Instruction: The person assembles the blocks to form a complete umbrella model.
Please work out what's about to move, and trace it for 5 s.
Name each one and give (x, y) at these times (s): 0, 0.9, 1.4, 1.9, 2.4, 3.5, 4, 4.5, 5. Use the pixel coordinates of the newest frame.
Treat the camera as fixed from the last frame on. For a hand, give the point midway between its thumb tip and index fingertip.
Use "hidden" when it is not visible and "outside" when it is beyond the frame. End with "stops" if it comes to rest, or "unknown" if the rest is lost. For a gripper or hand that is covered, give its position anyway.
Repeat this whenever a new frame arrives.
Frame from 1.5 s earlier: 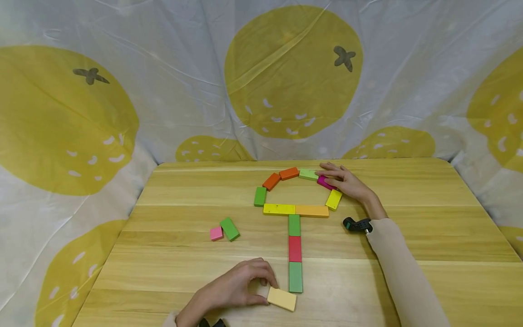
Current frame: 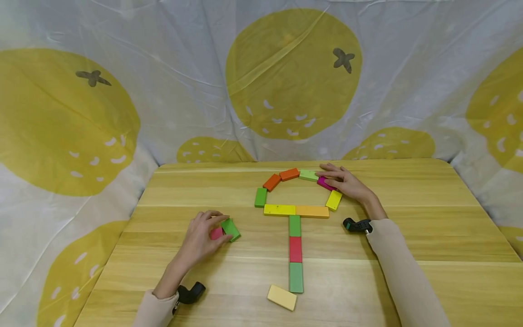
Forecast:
green rectangular block: (231, 230) (232, 238) (237, 246) (250, 273) (257, 279) stops
left hand: (225, 228) (227, 239) (230, 248) (244, 272) (251, 278) (253, 279) (253, 279) (254, 279) (240, 254)

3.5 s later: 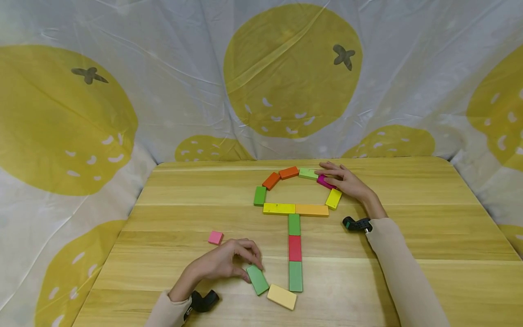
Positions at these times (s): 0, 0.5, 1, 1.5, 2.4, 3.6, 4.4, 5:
small pink square block: (216, 237) (216, 237) (216, 237) (216, 238) (217, 239) (244, 256) stops
left hand: (252, 279) (253, 279) (253, 279) (240, 253) (214, 242) (241, 258) stops

